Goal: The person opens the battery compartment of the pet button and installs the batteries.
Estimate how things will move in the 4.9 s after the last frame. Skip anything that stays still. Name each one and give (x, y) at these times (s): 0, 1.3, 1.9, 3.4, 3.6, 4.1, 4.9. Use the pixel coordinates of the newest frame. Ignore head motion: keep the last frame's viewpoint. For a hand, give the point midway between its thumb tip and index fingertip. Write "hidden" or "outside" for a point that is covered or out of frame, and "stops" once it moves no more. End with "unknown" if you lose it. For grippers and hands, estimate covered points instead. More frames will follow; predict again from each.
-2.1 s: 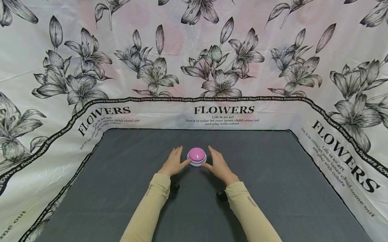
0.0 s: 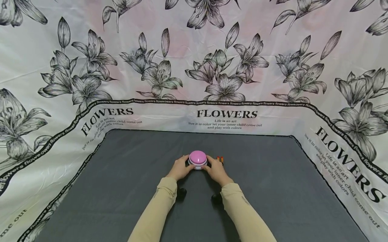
pink and white pet button: (198, 159) (200, 153) (198, 156) (198, 167) stops
left hand: (196, 159) (197, 153) (197, 160) (199, 166) stops
right hand: (207, 159) (210, 153) (210, 150) (207, 166) (207, 167) (207, 167) (202, 173)

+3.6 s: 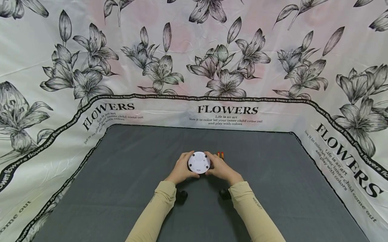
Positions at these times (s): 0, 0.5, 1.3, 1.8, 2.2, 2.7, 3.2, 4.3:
right hand: (207, 162) (207, 163) (203, 169) stops

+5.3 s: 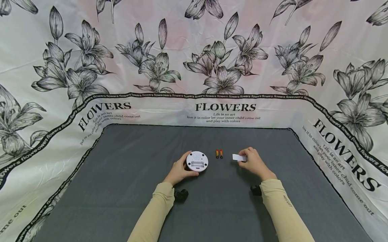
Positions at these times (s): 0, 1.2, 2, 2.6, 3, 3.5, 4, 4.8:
white battery cover: (239, 158) (245, 161) stops
orange and black battery: (221, 154) (221, 154) (221, 154) (221, 154) (221, 154) (221, 154) (224, 155) (201, 160)
right hand: (242, 159) (248, 162) (230, 150) (224, 155) (223, 154) (223, 155) (227, 156) (206, 160)

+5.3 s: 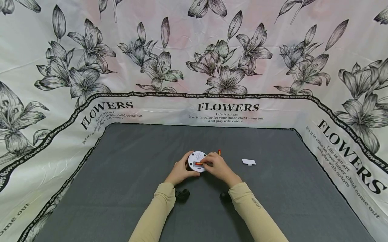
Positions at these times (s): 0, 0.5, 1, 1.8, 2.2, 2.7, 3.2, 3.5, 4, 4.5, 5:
right hand: (205, 163) (204, 164) (209, 161) (209, 159) (208, 159) (208, 160) (207, 160) (207, 160) (209, 158) (220, 151) (223, 151)

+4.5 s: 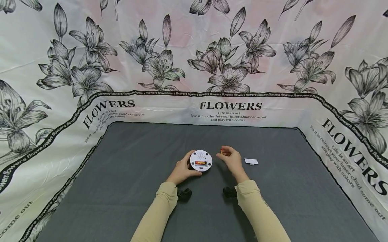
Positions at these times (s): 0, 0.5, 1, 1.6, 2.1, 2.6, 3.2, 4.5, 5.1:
orange and black battery: (221, 153) (221, 153) (221, 153) (222, 154) (221, 153) (221, 153) (215, 149) (204, 155) (205, 157)
right hand: (222, 150) (225, 151) (224, 153) (223, 155) (225, 154) (225, 154) (220, 149) (210, 154) (209, 152)

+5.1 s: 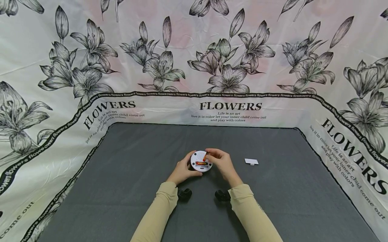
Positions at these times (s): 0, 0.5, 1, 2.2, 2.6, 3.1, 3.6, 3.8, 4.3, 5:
orange and black battery: (206, 157) (205, 157) (201, 158) (198, 162) (198, 163) (198, 162) (197, 164) stops
right hand: (209, 153) (207, 153) (203, 158) (200, 164) (201, 162) (199, 163) (199, 165) (200, 165) (202, 166) (205, 161)

